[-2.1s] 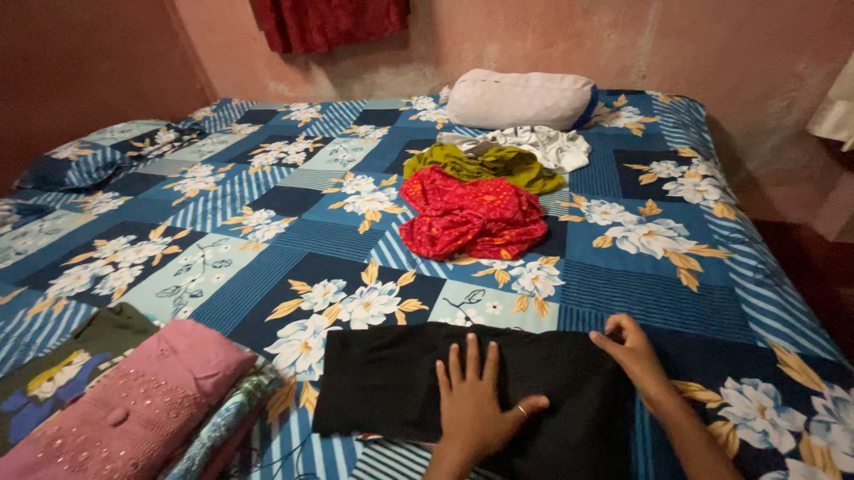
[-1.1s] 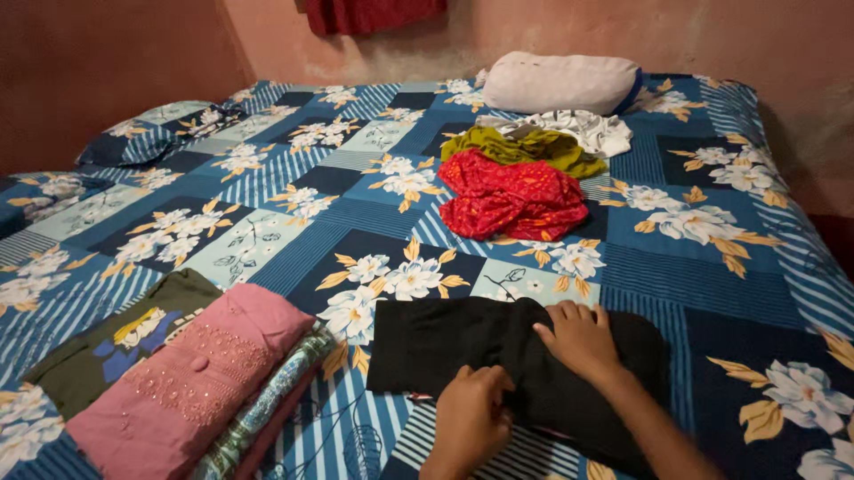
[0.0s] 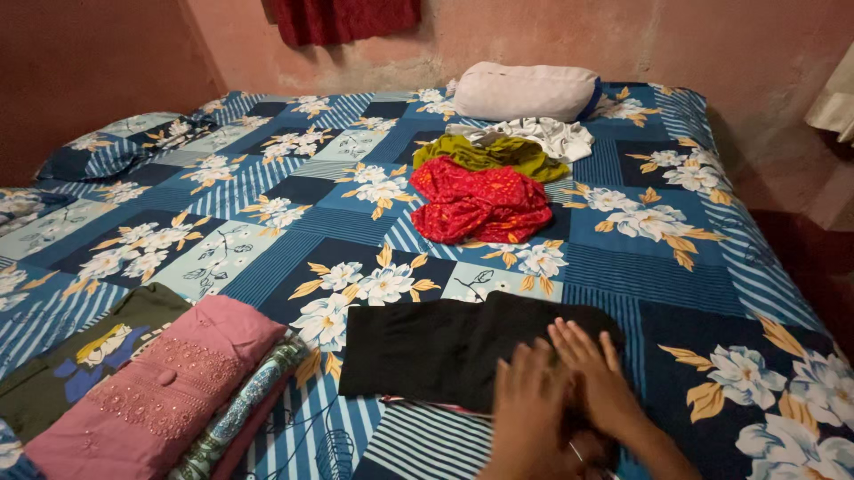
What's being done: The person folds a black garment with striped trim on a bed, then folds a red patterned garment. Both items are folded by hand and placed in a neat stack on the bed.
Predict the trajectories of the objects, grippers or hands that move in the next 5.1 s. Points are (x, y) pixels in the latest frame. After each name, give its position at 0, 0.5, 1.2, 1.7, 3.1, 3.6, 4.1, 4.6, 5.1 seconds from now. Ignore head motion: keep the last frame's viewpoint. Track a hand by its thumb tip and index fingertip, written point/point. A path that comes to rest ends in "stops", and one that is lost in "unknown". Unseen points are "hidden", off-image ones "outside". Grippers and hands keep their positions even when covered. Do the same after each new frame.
black garment with striped trim: (480, 357) (491, 359) (527, 375) (529, 377) (515, 372) (504, 370) (423, 374) (442, 378) (440, 382)
left hand: (584, 421)/(564, 365) (606, 410)/(576, 358) (540, 362)/(497, 341) (531, 393)/(513, 336) (697, 457)/(626, 363) (567, 349)/(526, 320) (378, 369)/(372, 348) (394, 367)/(367, 327) (491, 323)/(477, 315)
right hand: (552, 372)/(559, 326) (625, 348)/(619, 339) (616, 351)/(640, 326) (617, 320)/(618, 301) (626, 335)/(641, 330) (547, 310)/(552, 281) (442, 373)/(443, 330) (471, 412)/(479, 351) (517, 413)/(512, 398)

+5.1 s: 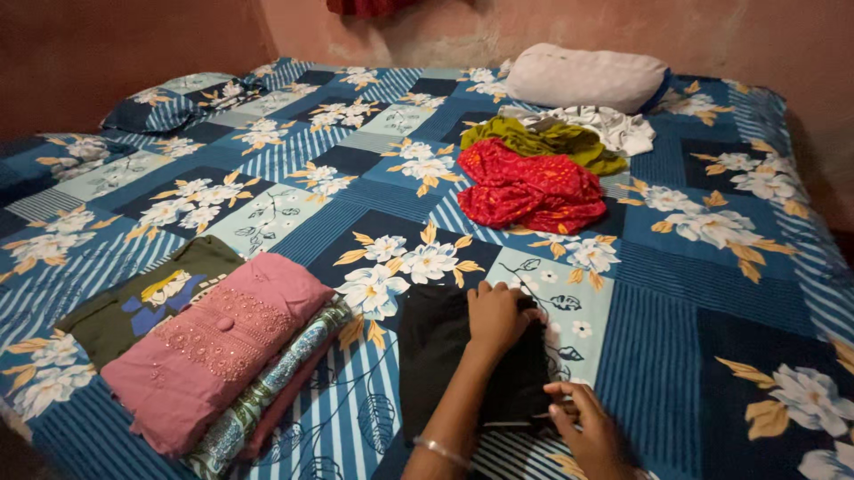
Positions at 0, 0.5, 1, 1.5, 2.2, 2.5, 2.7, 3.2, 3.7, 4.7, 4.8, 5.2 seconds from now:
black garment with striped trim: (478, 367) (485, 367) (483, 366) (470, 372) (480, 358) (478, 353) (477, 350) (482, 350) (467, 362) (590, 339) (590, 339) (583, 344)
left hand: (538, 315)/(523, 305) (522, 283)/(510, 287) (495, 282)/(482, 285) (412, 306)/(417, 310) (418, 301)/(418, 310) (437, 311)/(430, 299) (428, 286)/(418, 272) (458, 293)/(447, 300) (401, 287)/(382, 286) (494, 324)/(472, 320) (505, 326)/(484, 323) (529, 335)/(500, 328)
right hand: (554, 409)/(550, 393) (571, 425)/(569, 419) (544, 438)/(542, 409) (523, 441)/(526, 438) (438, 430)/(437, 417) (449, 411)/(459, 378) (450, 408)/(458, 376) (457, 400)/(462, 376) (499, 361)/(511, 334) (650, 368)/(694, 380) (686, 357)/(730, 356) (620, 319)/(637, 311)

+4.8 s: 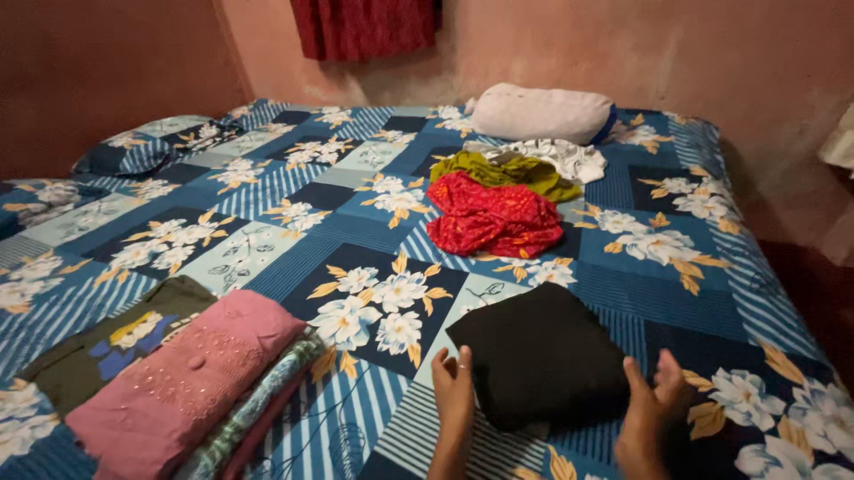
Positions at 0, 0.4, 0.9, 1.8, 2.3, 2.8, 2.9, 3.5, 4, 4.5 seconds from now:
black garment with striped trim: (540, 357) (536, 358) (527, 365) (267, 359) (131, 309) (163, 318) (166, 325) (155, 313) (141, 320) (141, 320)
left hand: (465, 345)/(446, 344) (486, 351)/(460, 347) (491, 357)/(490, 351) (159, 383)/(223, 367) (2, 340)/(80, 316) (64, 345)/(98, 334) (70, 344)/(79, 346) (118, 323)/(98, 311) (146, 299)/(122, 277) (255, 281)/(235, 248)
right hand: (626, 363)/(664, 359) (569, 331)/(585, 323) (576, 346)/(557, 351) (305, 309)/(297, 319) (151, 257)/(144, 275) (176, 274)/(183, 289) (179, 276)/(193, 279) (146, 325)/(140, 301) (165, 297)/(158, 270) (270, 271)/(266, 244)

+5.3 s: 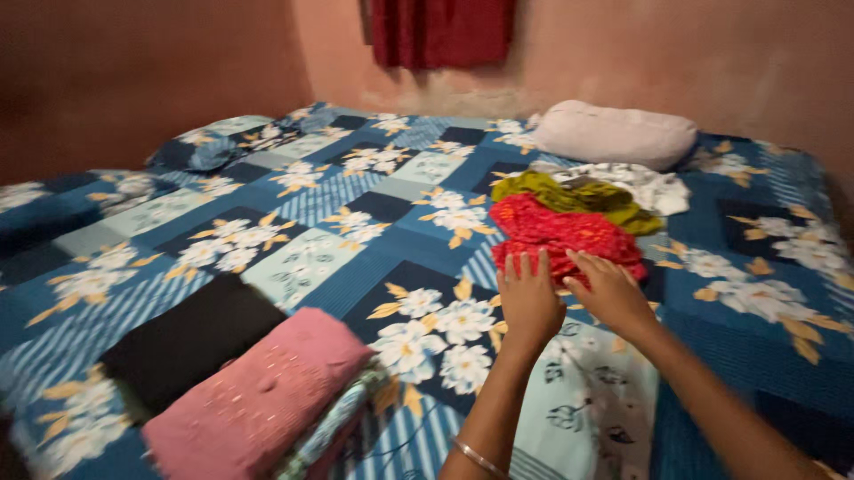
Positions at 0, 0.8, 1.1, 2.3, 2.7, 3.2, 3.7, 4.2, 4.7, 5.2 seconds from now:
red patterned garment: (566, 240) (566, 240) (555, 245) (607, 348) (683, 417) outside (765, 473) outside (790, 444) (745, 471)
left hand: (554, 290)/(540, 247) (602, 284)/(572, 257) (591, 271)/(558, 242) (693, 422)/(655, 390) outside/(758, 471) (642, 434)/(632, 415) (506, 388)/(514, 378) (573, 465)/(551, 446) (513, 385)/(502, 360) (461, 385)/(449, 367)
right hand: (566, 282)/(571, 250) (603, 285)/(624, 255) (589, 273)/(617, 237) (691, 410)/(685, 389) outside outside outside outside outside outside

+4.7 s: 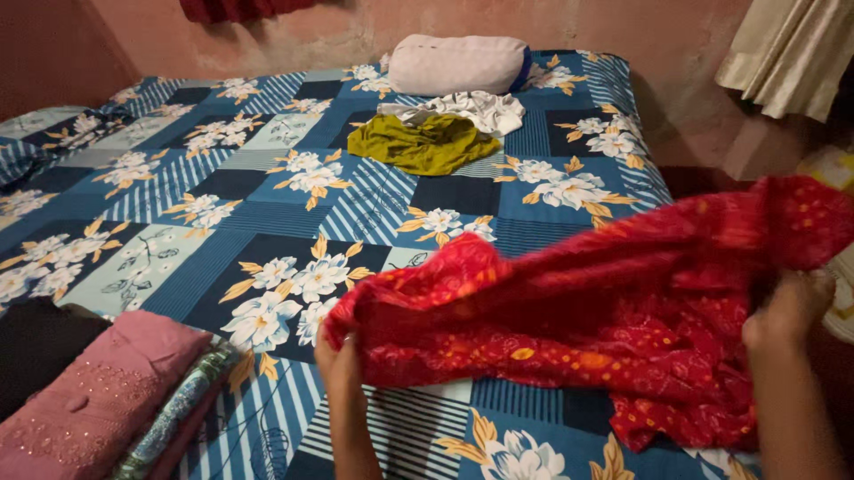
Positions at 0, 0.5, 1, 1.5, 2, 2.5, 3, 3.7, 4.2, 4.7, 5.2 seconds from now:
red patterned garment: (587, 307) (554, 339) (554, 340) (537, 248) (521, 249) (525, 266) (562, 286) (539, 289) (543, 301) (554, 305) (541, 298)
left hand: (354, 330)/(343, 311) (298, 346)/(288, 332) (412, 356)/(388, 342) (427, 250)/(386, 237) (596, 347)/(546, 303) (475, 309)/(471, 293) (465, 328)/(401, 296) (573, 325)/(551, 307) (650, 308)/(612, 274) (563, 248)/(562, 234) (459, 257)/(450, 247)
right hand: (774, 278)/(800, 256) (641, 306)/(648, 276) (582, 282)/(587, 282) (535, 223)/(542, 184) (614, 320)/(633, 299) (672, 319)/(666, 309) (662, 345)/(698, 309) (719, 299)/(743, 281) (717, 236)/(707, 237) (706, 240)/(707, 228) (665, 239)/(659, 240)

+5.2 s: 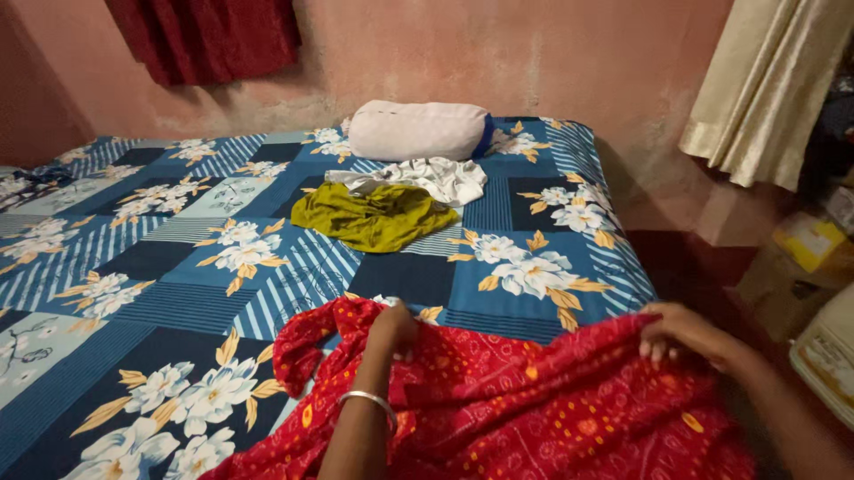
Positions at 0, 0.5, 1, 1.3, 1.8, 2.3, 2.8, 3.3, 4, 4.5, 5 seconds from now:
red patterned garment: (500, 407) (476, 358) (470, 376) (486, 398) (475, 430) (449, 412) (441, 347) (473, 351) (419, 351) (400, 355) (396, 353)
left hand: (407, 346)/(398, 331) (406, 291)/(375, 265) (493, 456)/(457, 395) outside/(303, 447) outside outside (329, 416)/(298, 398) (286, 411)/(245, 396) (285, 473)/(279, 473) (205, 449)/(203, 446) (229, 474)/(226, 459)
right hand: (643, 332)/(636, 331) (554, 290)/(568, 260) (583, 384)/(580, 377) outside/(552, 447) outside outside (305, 358)/(316, 328) (389, 298)/(395, 289) (331, 318)/(345, 309) (318, 283)/(322, 281) (324, 346)/(324, 339)

